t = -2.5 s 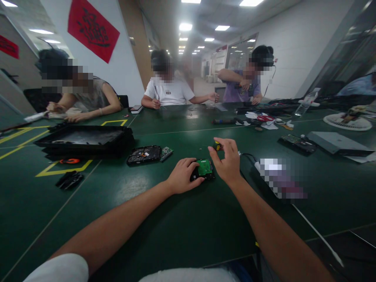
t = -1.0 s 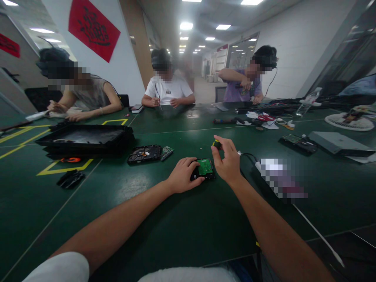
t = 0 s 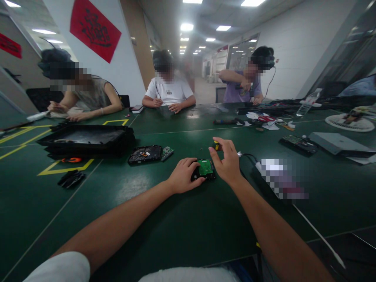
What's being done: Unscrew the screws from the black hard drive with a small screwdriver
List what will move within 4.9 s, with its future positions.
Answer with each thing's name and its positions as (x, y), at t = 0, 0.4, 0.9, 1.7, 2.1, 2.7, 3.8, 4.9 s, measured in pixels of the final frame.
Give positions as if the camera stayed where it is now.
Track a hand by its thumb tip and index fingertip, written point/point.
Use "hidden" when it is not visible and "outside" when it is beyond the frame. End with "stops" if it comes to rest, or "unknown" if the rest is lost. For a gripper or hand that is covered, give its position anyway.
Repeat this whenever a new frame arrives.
small yellow and black screwdriver: (217, 147) (218, 147) (216, 147) (217, 146) (219, 146) (218, 146) hidden (224, 157)
left hand: (204, 179)/(202, 166) (203, 179)/(201, 165) (203, 179)/(201, 165) (203, 179)/(201, 165) (203, 180)/(201, 165) (203, 180)/(202, 166) (203, 178)/(201, 163) (201, 148)/(202, 148)

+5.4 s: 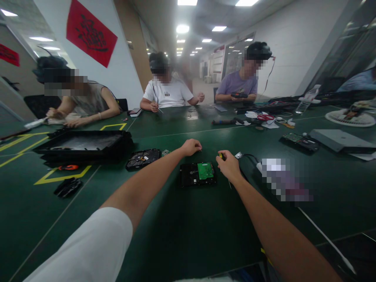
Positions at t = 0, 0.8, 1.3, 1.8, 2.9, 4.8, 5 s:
small yellow and black screwdriver: (223, 159) (223, 159) (225, 167) (221, 157) (222, 153) hidden hidden
left hand: (200, 149)/(201, 149) (203, 150)/(203, 151) (206, 149)/(206, 149) (211, 152)/(208, 149) (216, 146)/(217, 144) unknown
right hand: (218, 156)/(218, 152) (218, 156)/(218, 152) (218, 155)/(218, 152) (209, 153)/(209, 151) (217, 148)/(214, 149) (217, 156)/(216, 158) (218, 156)/(217, 159)

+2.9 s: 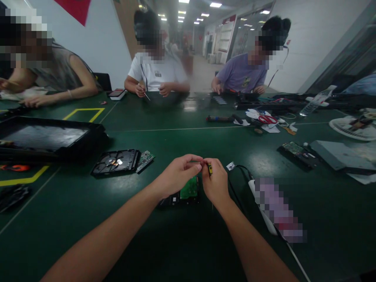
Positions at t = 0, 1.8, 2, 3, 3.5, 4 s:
small yellow and black screwdriver: (210, 171) hidden hidden (209, 180) (203, 184) (202, 185)
right hand: (205, 163)/(201, 163) (205, 167)/(204, 169) (207, 167)/(206, 170) (201, 182)/(201, 184) (194, 186)/(192, 189) (194, 186)/(193, 189)

